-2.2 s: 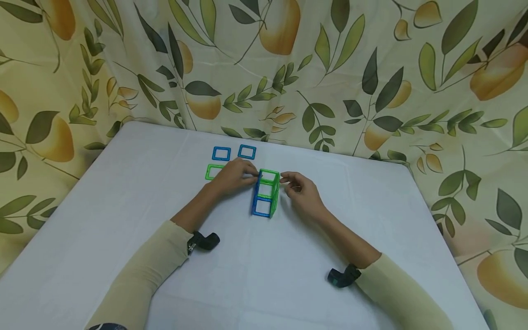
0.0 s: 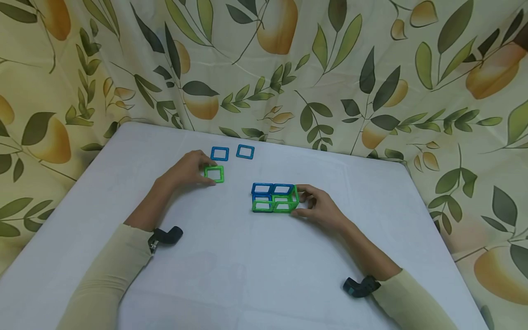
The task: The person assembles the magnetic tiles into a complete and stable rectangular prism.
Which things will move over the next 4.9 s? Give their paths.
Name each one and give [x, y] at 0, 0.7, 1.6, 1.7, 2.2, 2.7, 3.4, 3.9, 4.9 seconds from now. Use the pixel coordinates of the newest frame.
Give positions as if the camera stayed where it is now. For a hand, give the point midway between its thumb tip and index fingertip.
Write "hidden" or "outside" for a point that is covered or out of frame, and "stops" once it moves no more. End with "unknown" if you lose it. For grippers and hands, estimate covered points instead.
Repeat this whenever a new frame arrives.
blue and green magnetic tile box: [275, 198] [270, 195] [265, 189] stops
green square magnetic tile: [214, 174] [226, 174] [231, 179] [232, 179] [236, 182] [239, 182] stops
left hand: [225, 175] [236, 177] [241, 181] [242, 181] [246, 184] [249, 185] [251, 185] [250, 184] [236, 168]
right hand: [302, 200] [297, 198] [292, 195] stops

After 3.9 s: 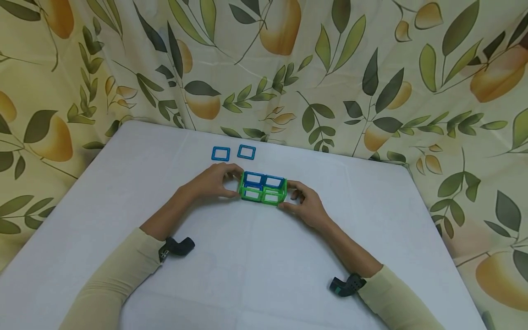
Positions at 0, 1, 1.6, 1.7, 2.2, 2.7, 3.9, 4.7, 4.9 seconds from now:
blue square magnetic tile: [220, 153] [220, 153] [220, 153] [220, 153] [220, 153] [220, 153] [219, 154] [228, 159] [231, 162]
left hand: [251, 185] [237, 168] [229, 155] [228, 155] [227, 153] [231, 153] [230, 155] [238, 159] [241, 162]

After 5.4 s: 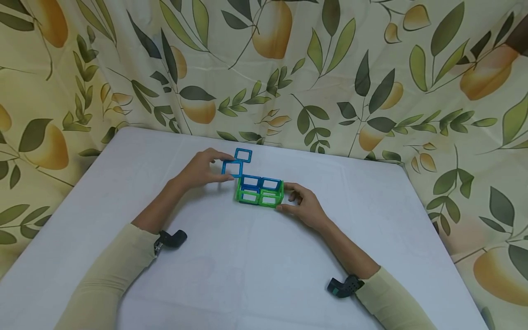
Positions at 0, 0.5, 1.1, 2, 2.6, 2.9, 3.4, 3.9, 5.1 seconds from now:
blue square magnetic tile: [232, 169] [235, 171] [241, 178] [250, 182] stops
left hand: [243, 169] [246, 172] [252, 177] [261, 183] [261, 185] [261, 184] [261, 182] [257, 167] [248, 156]

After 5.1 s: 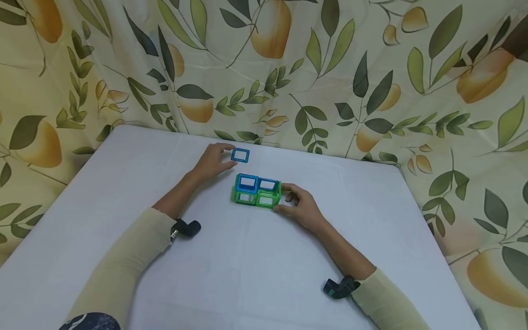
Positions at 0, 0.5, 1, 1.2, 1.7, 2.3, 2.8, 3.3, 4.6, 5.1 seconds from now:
blue square magnetic tile: [240, 155] [240, 155] [239, 155] [239, 155] [239, 155] [238, 156] [239, 156] [244, 157] [260, 167] [267, 176]
left hand: [245, 155] [245, 155] [249, 154] [249, 153] [248, 153] [246, 156] [248, 156] [253, 157] [270, 169] [276, 177]

